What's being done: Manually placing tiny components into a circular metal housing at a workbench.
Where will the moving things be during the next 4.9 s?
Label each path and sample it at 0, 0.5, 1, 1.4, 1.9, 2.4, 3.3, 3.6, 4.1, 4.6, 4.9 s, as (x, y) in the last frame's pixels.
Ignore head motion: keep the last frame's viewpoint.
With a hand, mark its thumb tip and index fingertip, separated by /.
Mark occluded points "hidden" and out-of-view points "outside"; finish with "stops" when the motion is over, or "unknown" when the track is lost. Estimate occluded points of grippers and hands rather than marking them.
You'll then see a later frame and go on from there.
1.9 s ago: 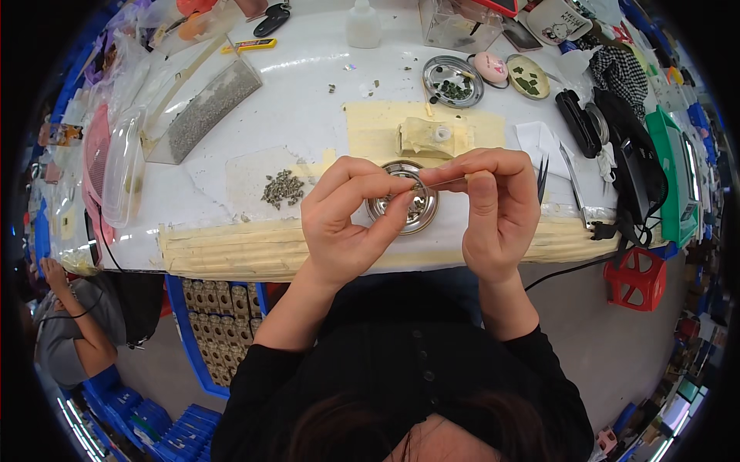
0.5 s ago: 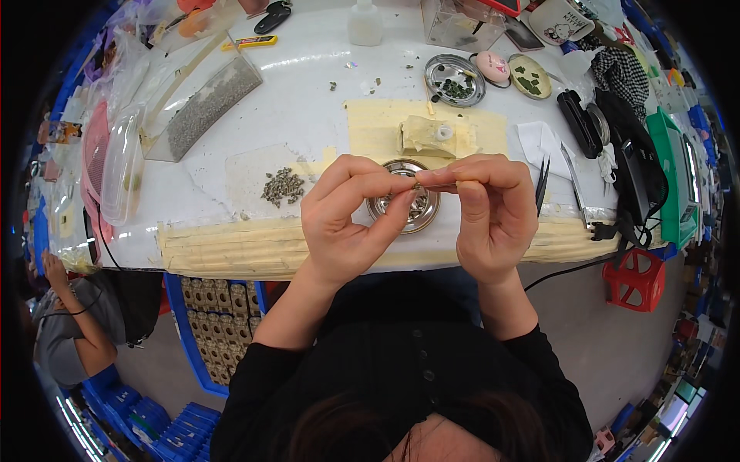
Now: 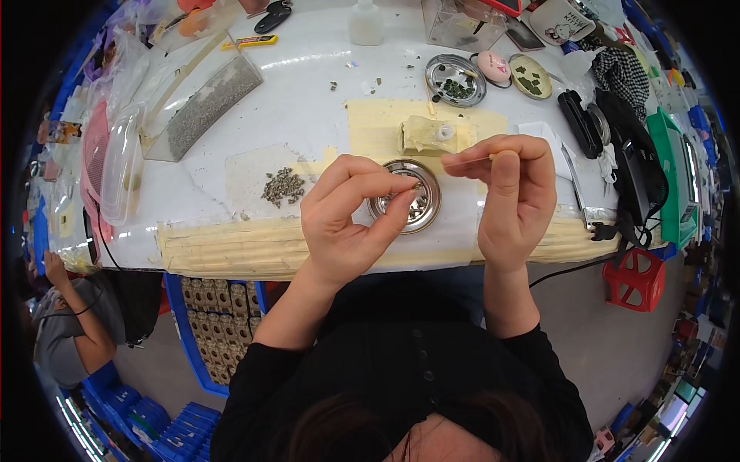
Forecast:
thin needle applicator with yellow handle: (478, 159) (457, 132) stops
right hand: (496, 154)/(489, 146) (457, 137)/(466, 119) (430, 203)/(431, 185) (426, 199)/(420, 186) (418, 204)/(426, 190) (416, 199)/(418, 195) (419, 203)/(425, 190) (417, 199)/(421, 182) (426, 194)/(419, 192) (418, 200)/(424, 183) (414, 204)/(414, 190)

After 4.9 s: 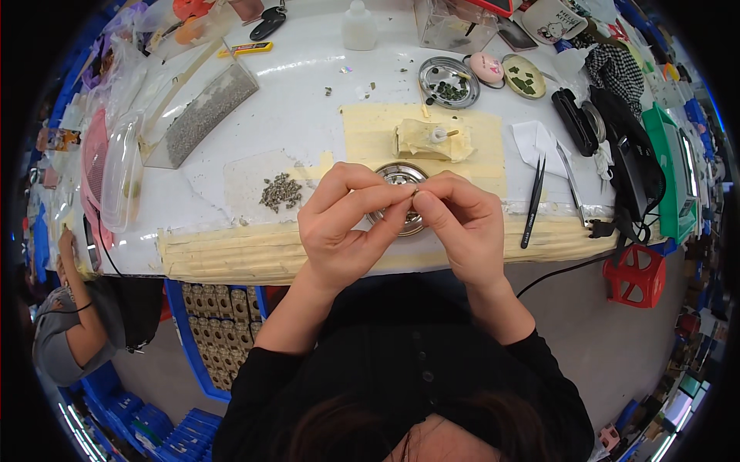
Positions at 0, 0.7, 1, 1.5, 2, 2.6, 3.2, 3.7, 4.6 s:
right hand: (409, 207)/(409, 193) (411, 204)/(408, 189) (416, 200)/(424, 189) (418, 195)/(410, 186) (426, 192)/(417, 191) (424, 192)/(431, 191) (424, 192)/(415, 194) (420, 195)/(422, 187) (438, 199)/(404, 183)

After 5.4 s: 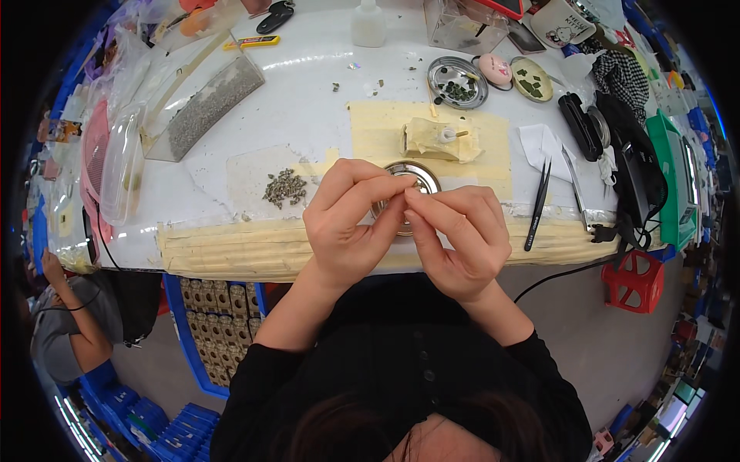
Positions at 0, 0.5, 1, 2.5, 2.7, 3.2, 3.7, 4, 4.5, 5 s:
tiny metal component: (413, 187) (423, 192) (426, 200) (417, 191) (411, 187) (416, 190) (428, 197) (422, 191) (421, 190) (419, 186)
left hand: (402, 190)/(407, 176) (411, 196)/(418, 182) (415, 205)/(419, 191) (405, 193)/(409, 181) (397, 194)/(402, 179) (404, 196)/(407, 180) (412, 204)/(423, 186) (409, 198)/(416, 184) (408, 197)/(412, 182) (406, 192)/(410, 179)
right hand: (414, 206)/(413, 191) (422, 197)/(430, 191) (432, 194)/(421, 193) (418, 206)/(424, 186) (411, 208)/(413, 190) (433, 202)/(417, 180) (434, 196)/(423, 191) (430, 199)/(423, 185) unknown

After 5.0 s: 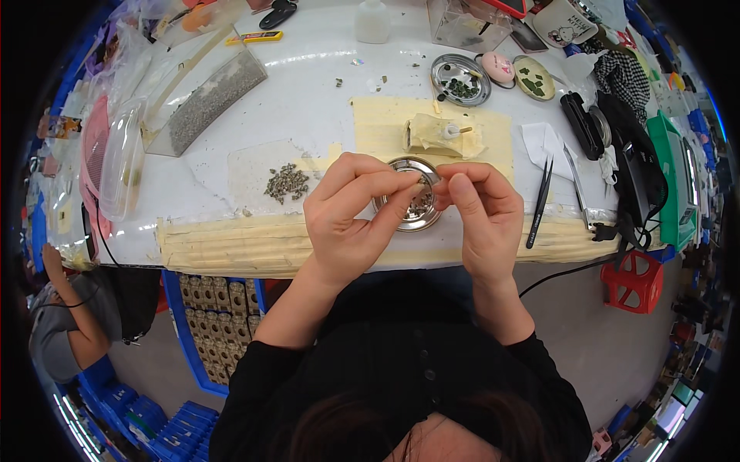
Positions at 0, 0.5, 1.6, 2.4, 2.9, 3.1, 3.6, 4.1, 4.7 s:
tiny metal component: (422, 181) (403, 192) hidden hidden hidden hidden hidden hidden hidden
tiny metal component: hidden hidden (307, 183) (389, 165) (416, 178) stops
left hand: (409, 187)/(414, 174) (391, 196)/(397, 184) (303, 191)/(298, 183) (373, 171)/(382, 154) (401, 187)/(406, 170) (405, 192)/(409, 173) (406, 196)/(409, 174) (409, 197)/(411, 177) (403, 192)/(408, 176)
right hand: (452, 180)/(441, 171) (464, 176)/(464, 172) (458, 178)/(456, 173) (438, 204)/(446, 191) (424, 186)/(433, 178) (424, 185)/(434, 180) (426, 184)/(434, 181) (424, 188)/(431, 186) (422, 190)/(431, 183)

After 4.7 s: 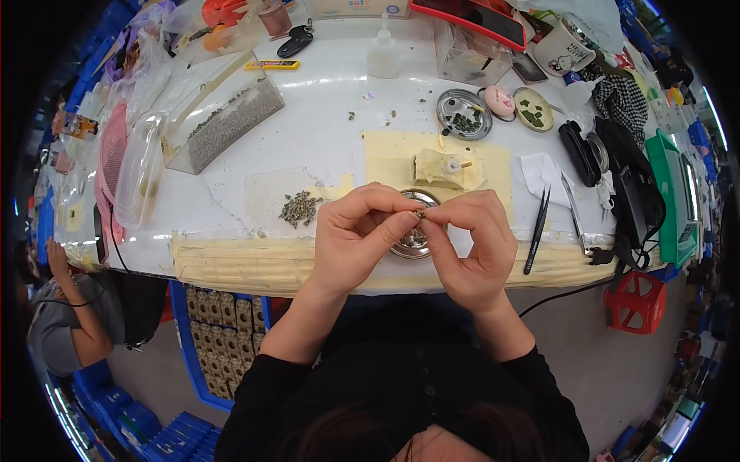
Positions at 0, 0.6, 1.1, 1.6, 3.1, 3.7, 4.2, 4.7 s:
thin needle applicator with yellow handle: (465, 165) (465, 165) (465, 165) (465, 165) (465, 165) (470, 205) (456, 211) (454, 210)
right hand: (425, 220)/(433, 214) (426, 216)/(431, 207) (426, 216)/(429, 205) (429, 217)/(431, 207) (477, 169)/(482, 157) (479, 205)/(479, 194) (478, 212)/(473, 198) (475, 211)/(473, 197)

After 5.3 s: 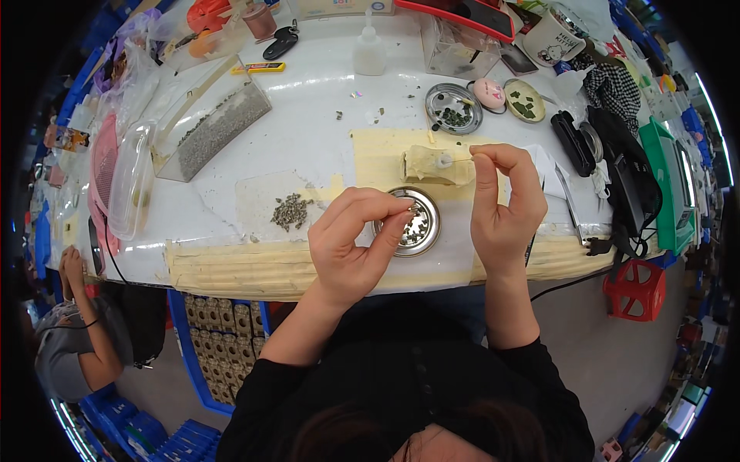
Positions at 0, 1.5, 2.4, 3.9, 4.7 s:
right hand: (473, 157)/(479, 156) (420, 224)/(426, 212) (424, 233)/(425, 215) (423, 234)/(428, 219) (424, 234)/(423, 210)

